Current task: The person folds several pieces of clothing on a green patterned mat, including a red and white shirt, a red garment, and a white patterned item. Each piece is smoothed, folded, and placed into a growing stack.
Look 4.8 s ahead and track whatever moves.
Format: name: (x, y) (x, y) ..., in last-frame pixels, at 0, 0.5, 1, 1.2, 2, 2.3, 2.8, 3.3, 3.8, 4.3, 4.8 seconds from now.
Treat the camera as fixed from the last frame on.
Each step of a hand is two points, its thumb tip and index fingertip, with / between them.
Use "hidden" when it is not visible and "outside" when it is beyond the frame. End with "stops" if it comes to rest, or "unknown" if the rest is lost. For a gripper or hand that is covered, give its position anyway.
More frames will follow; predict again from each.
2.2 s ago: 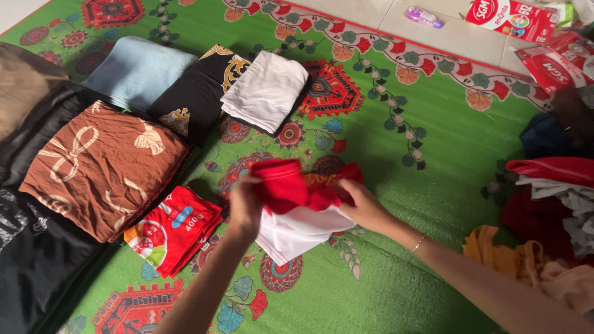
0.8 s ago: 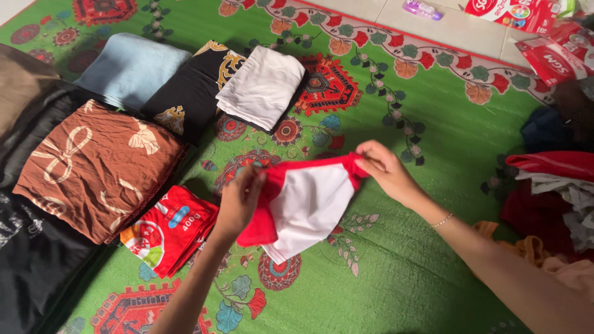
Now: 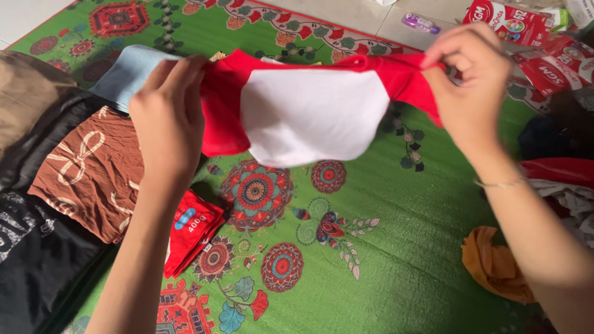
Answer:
red and white printed T-shirt: (314, 107) (306, 206) (314, 203) (312, 203) (285, 208) (289, 208) (279, 127) (295, 198) (308, 213) (314, 208) (314, 209)
left hand: (198, 85)/(205, 73) (247, 251)/(249, 253) (370, 279)/(383, 252) (374, 265)/(381, 250) (192, 231)/(211, 221) (214, 223)/(205, 227) (178, 136)/(169, 125) (245, 256)/(252, 248) (254, 238)/(241, 246) (276, 185)/(265, 163) (278, 185)/(266, 163)
right hand: (422, 71)/(434, 67) (374, 269)/(373, 263) (350, 153)/(358, 147) (349, 154)/(354, 153) (374, 200)/(366, 169) (396, 179)/(392, 164) (404, 98)/(406, 93) (384, 211)/(381, 208) (377, 182)/(373, 179) (342, 145)/(344, 143) (361, 133)/(364, 138)

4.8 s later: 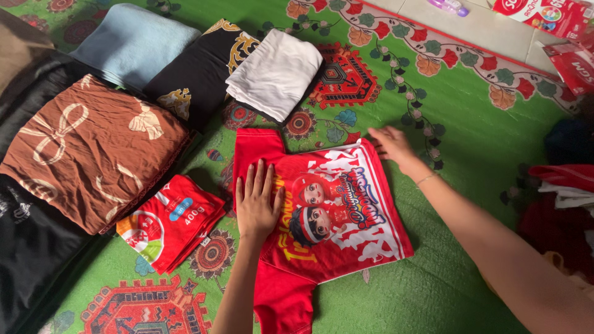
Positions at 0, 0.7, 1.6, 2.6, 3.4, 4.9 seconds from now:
red and white printed T-shirt: (318, 213) (318, 208) (319, 198) (313, 232) (314, 234) (319, 224)
left hand: (282, 189)/(269, 164) (283, 187)/(269, 162) (244, 149)/(243, 146) (263, 285)/(273, 280) outside/(281, 305) (245, 277)/(227, 268)
right hand: (373, 132)/(375, 136) (365, 131)/(374, 127) (374, 126)/(378, 123) (409, 217)/(408, 215) (342, 278)/(333, 273) (285, 255)/(278, 240)

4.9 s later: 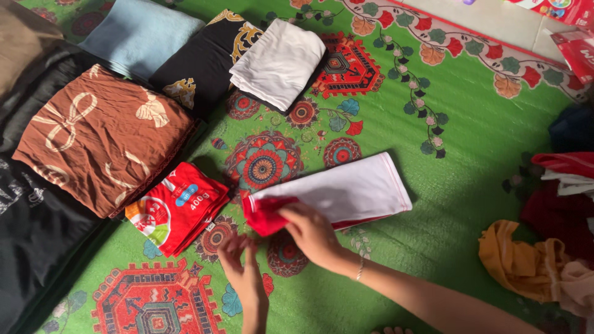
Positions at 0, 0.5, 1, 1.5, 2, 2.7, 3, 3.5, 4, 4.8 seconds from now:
red and white printed T-shirt: (323, 197) (335, 213) (345, 212) (342, 211) (338, 215) (277, 229) (168, 223) (153, 227) (162, 221) (162, 221)
left hand: (251, 243)/(233, 234) (310, 237)/(298, 201) (325, 210)/(310, 200) (342, 223)/(333, 191) (315, 230)/(288, 227) (260, 253)/(237, 233) (143, 251)/(125, 239) (119, 253)/(95, 249) (164, 245)/(136, 226) (214, 262)/(179, 243)
right hand: (289, 224)/(283, 210) (358, 213)/(336, 207) (377, 207)/(379, 201) (339, 214)/(342, 185) (357, 205)/(368, 185) (306, 211)/(316, 184) (207, 207)/(208, 186) (185, 216)/(194, 208) (175, 241)/(153, 221) (214, 242)/(201, 210)

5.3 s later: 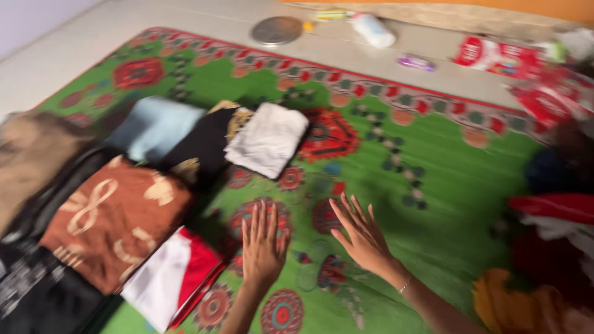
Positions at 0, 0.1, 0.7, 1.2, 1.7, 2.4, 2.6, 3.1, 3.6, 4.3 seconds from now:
red shorts: (559, 206) (559, 206) (559, 206) (559, 206) outside (389, 178) (352, 189) (293, 223) (317, 255) (319, 243)
left hand: (288, 233)/(272, 205) (307, 214)/(293, 185) (472, 174)/(464, 137) outside outside (376, 171)/(377, 154) (321, 177)/(316, 158) (270, 271)/(256, 251) (274, 247)/(257, 232) (294, 251)/(284, 239)
right hand: (332, 231)/(333, 200) (354, 222)/(358, 191) (520, 207)/(550, 172) outside outside (468, 229)/(484, 228) (409, 209)/(425, 206) (347, 222)/(359, 220) (326, 242)/(326, 231) (331, 233)/(326, 219)

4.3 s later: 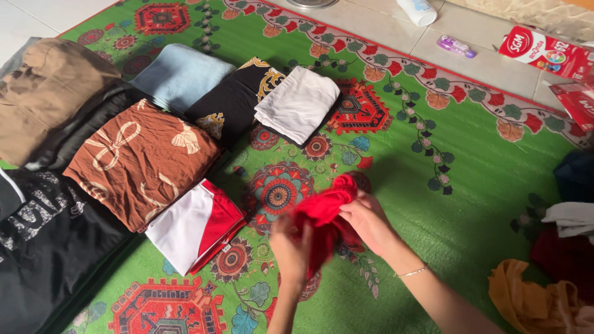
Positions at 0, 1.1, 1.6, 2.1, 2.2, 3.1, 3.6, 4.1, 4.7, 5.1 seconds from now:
red shorts: (321, 223) (340, 237) (337, 244) (332, 251) (333, 263) (303, 238) (319, 231) (302, 222) (321, 248) (318, 216)
left hand: (308, 223)/(298, 210) (301, 224)/(315, 216) (296, 230)/(318, 226) (294, 251)/(314, 239) (296, 249)/(318, 242) (292, 219)/(301, 217) (304, 221)/(318, 229) (231, 227)/(260, 208) (296, 228)/(308, 223) (281, 225)/(281, 216)
right hand: (347, 209)/(342, 195) (365, 205)/(346, 206) (377, 193)/(342, 198) (329, 226)/(312, 230) (326, 229)/(310, 231) (334, 241)/(327, 229) (352, 212)/(338, 206) (382, 198)/(384, 207) (353, 214)/(329, 213) (398, 180)/(384, 179)

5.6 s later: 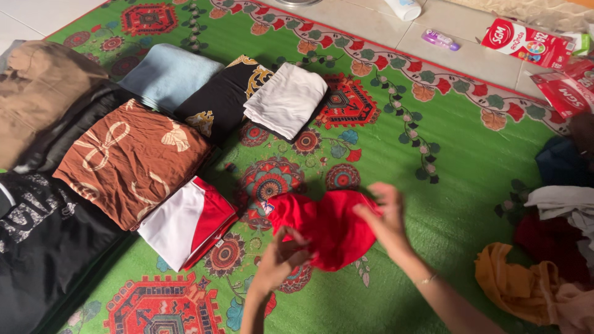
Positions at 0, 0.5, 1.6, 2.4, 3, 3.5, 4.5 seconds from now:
red shorts: (325, 225) (317, 230) (342, 255) (366, 229) (370, 202) (331, 209) (337, 205)
left hand: (304, 250)/(299, 239) (292, 234)/(291, 212) (322, 262)/(296, 251) (344, 209)/(343, 195) (314, 171)/(339, 168) (286, 207)/(291, 205) (300, 201)/(327, 204)
right hand: (354, 209)/(367, 190) (337, 242)/(327, 221) (357, 247)/(390, 229) (369, 212)/(360, 193) (394, 219)/(385, 183) (375, 203)/(393, 218) (336, 239)/(330, 205)

